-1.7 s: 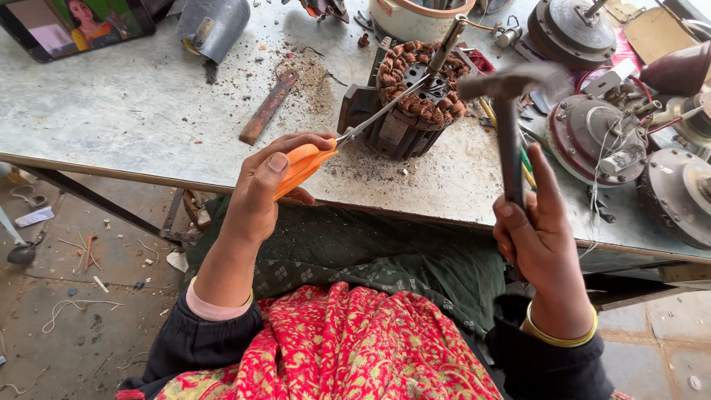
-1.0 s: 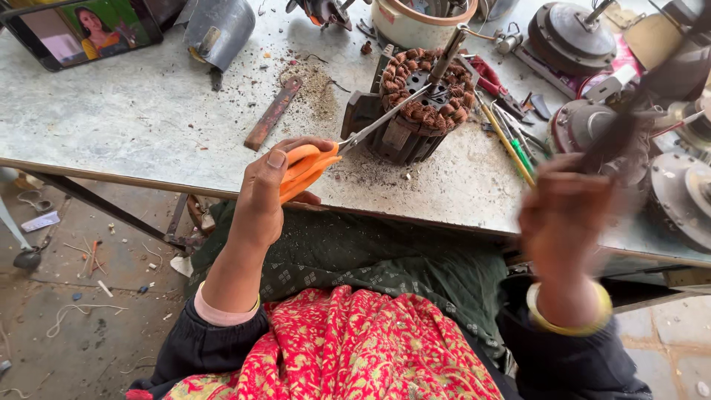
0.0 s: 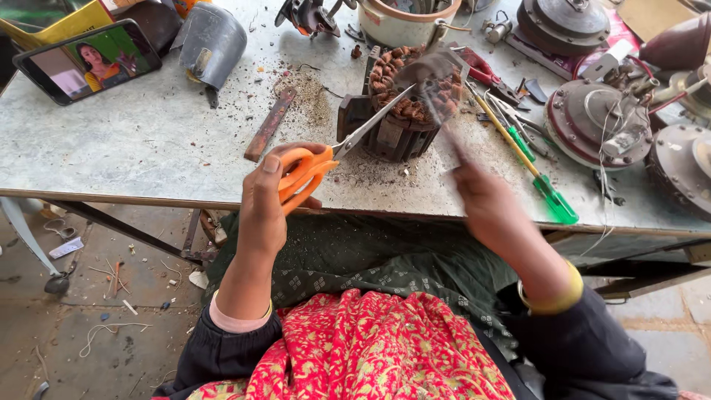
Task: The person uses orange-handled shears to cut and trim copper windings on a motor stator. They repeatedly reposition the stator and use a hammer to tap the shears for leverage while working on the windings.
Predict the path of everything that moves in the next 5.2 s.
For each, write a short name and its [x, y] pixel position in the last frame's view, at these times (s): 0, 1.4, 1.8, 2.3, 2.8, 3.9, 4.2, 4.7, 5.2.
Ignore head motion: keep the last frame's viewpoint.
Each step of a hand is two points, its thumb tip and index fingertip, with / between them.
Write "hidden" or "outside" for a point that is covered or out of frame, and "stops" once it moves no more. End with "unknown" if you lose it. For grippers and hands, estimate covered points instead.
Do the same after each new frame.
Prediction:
orange-handled shears: [342, 148] [347, 157] [345, 157] [347, 152] [338, 151] [341, 154] [347, 159] [349, 155] [352, 165]
claw hammer: [444, 124] [483, 117] [602, 94] [459, 127] [462, 124] [464, 133] [462, 133] [456, 132] [463, 130]
left hand: [269, 160]/[310, 153] [289, 183]/[300, 159] [290, 183]/[297, 156] [290, 181]/[298, 156] [258, 166]/[281, 144] [287, 173]/[288, 150] [319, 197]/[311, 168] [324, 190]/[305, 159] [336, 199]/[333, 174]
right hand: [475, 170]/[478, 121] [467, 173]/[470, 145] [489, 164]/[508, 110] [480, 172]/[487, 128] [462, 176]/[474, 134] [460, 182]/[475, 143] [460, 184]/[476, 144] [453, 183]/[466, 141] [465, 184]/[475, 138]

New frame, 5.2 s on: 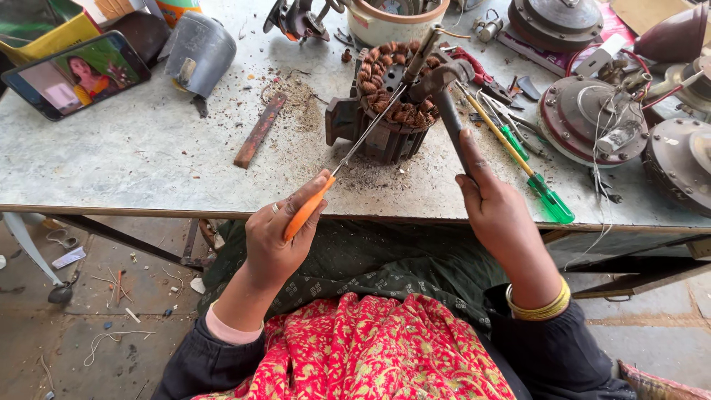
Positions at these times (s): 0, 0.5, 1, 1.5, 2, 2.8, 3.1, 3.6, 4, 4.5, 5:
orange-handled shears: [339, 167] [336, 161] [340, 168] [420, 181] [417, 186] [412, 197] [421, 193] [459, 169] [465, 165] [445, 180] [454, 162]
claw hammer: [454, 126] [457, 131] [489, 161] [505, 187] stops
motor stator with copper windings: [394, 103] [394, 103] [394, 103] [394, 103] [396, 99] [405, 114] stops
left hand: [323, 202]/[319, 177] [311, 199]/[308, 171] [344, 234]/[334, 186] [433, 294]/[432, 197] [441, 67]/[409, 6] [454, 56]/[431, 61] [453, 54]/[430, 57] [450, 44]/[428, 56] [444, 41]/[423, 51] [453, 40]/[421, 49] [447, 35]/[422, 52]
right hand: [458, 182]/[467, 134] [462, 181]/[478, 138] [502, 197]/[510, 164] [457, 238]/[439, 223] [426, 237]/[405, 235] [412, 251]/[411, 253] [419, 245]/[416, 250] [469, 198]/[459, 227] [468, 210]/[481, 238] [492, 226]/[435, 242] [501, 192]/[459, 225]

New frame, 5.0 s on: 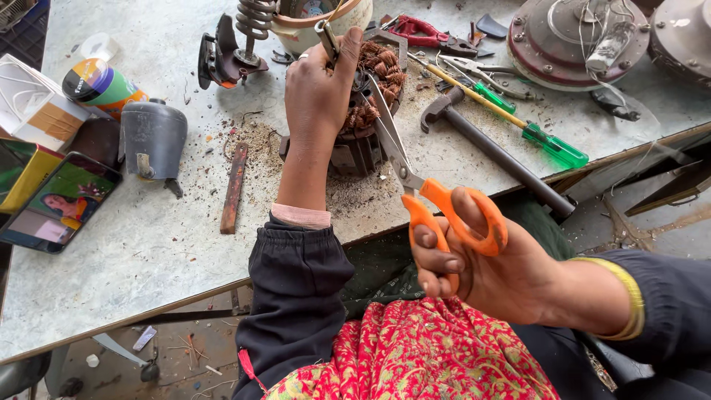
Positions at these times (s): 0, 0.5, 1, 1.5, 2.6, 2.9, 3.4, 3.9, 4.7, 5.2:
orange-handled shears: [408, 178] [416, 179] [407, 191] [404, 195] [417, 187] [411, 178] [400, 192] [412, 181] [439, 146] [449, 156]
motor stator with copper windings: [361, 113] [363, 111] [363, 113] [356, 106] [358, 114] [358, 115] [359, 115] [356, 114] [347, 105] [354, 101]
left hand: [357, 34]/[348, 52] [356, 34]/[346, 45] [353, 34]/[346, 47] [339, 31]/[344, 51] [350, 37]/[345, 59] [347, 39]/[346, 50] [343, 40]/[343, 80] [342, 36]/[339, 80] [337, 33]/[338, 75] [338, 36]/[340, 64]
right hand: [469, 194]/[436, 242] [503, 201]/[443, 247] [458, 227]/[426, 251] [434, 250]/[424, 252] [486, 205]/[449, 245] [477, 198]/[441, 241] [418, 239]/[420, 248] [460, 205]/[429, 214] [490, 163]/[496, 192] [461, 210]/[490, 207]

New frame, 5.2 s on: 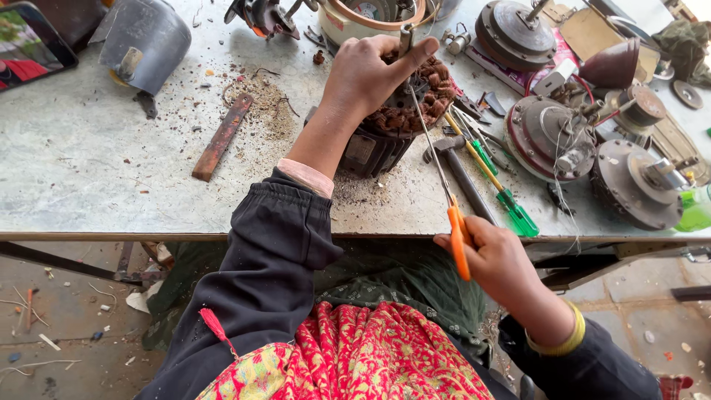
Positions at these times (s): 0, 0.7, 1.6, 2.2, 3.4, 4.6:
orange-handled shears: [449, 196] [459, 236] [461, 229] [431, 194] [416, 199] [420, 195]
left hand: [430, 57]/[397, 80] [434, 60]/[397, 86] [425, 64]/[392, 88] [427, 63]/[393, 90] [429, 66]/[390, 91] [417, 62]/[383, 91]
right hand: [444, 244]/[465, 249] [479, 287]/[460, 278] [476, 283]/[476, 280] [489, 223]/[443, 255] [454, 227]/[412, 256] [470, 224]/[403, 250]

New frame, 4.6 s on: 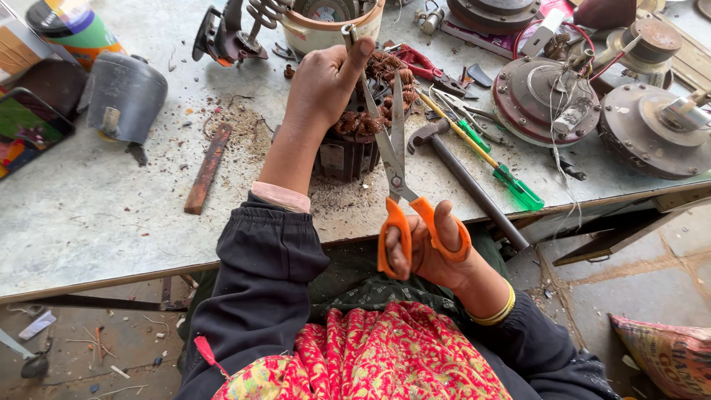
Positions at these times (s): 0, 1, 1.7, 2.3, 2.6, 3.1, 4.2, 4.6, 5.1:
orange-handled shears: [398, 184] [394, 185] [391, 183] [393, 186] [391, 192] [364, 200] [290, 189] [283, 186] [293, 187]
claw hammer: [468, 183] [468, 183] [468, 183] [468, 183] [468, 183] [468, 183] [457, 173] [453, 172] [457, 190]
left hand: [363, 52]/[346, 86] [365, 47]/[345, 85] [359, 43]/[346, 83] [333, 121]/[325, 98] [408, 283]/[372, 207] [409, 290]/[350, 206] [278, 235]/[264, 196] [297, 253]/[260, 197] [287, 223]/[279, 199]
right hand: [453, 205]/[393, 243] [433, 221]/[389, 245] [401, 220]/[400, 238] [423, 212]/[389, 240] [396, 221]/[389, 242] [358, 255]/[374, 237] [464, 209]/[483, 188] [460, 203]/[478, 180] [360, 132]/[353, 109]

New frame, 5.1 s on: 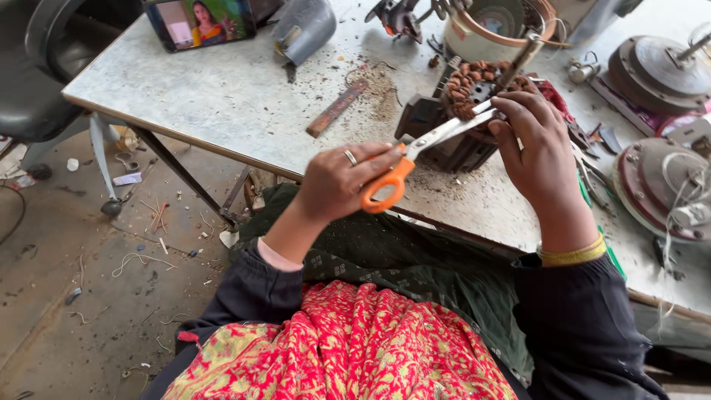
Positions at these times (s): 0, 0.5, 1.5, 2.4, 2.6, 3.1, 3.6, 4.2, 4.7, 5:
orange-handled shears: [417, 147] [427, 153] [434, 154] [424, 139] [422, 139] [418, 140] [422, 142] [410, 140] [418, 150] [417, 149]
claw hammer: [566, 212] [577, 226] [577, 226] [577, 226] [577, 226] [558, 199] [549, 173] [524, 169] [529, 179] [682, 254]
left hand: [394, 176]/[401, 150] [404, 202]/[412, 162] [427, 224]/[416, 159] [385, 146]/[406, 143] [382, 146]/[406, 137] [379, 145]/[403, 140] [383, 147]/[404, 141] [371, 138]/[397, 138] [379, 141]/[410, 148] [365, 141]/[397, 151]
right hand: [496, 125]/[500, 103] [507, 117]/[501, 113] [504, 117]/[494, 108] [514, 118]/[533, 94] [543, 188]/[578, 168] [571, 240]/[576, 233] [532, 241]/[539, 210] [529, 242]/[553, 201] [541, 243]/[564, 207] [619, 268]/[666, 235]

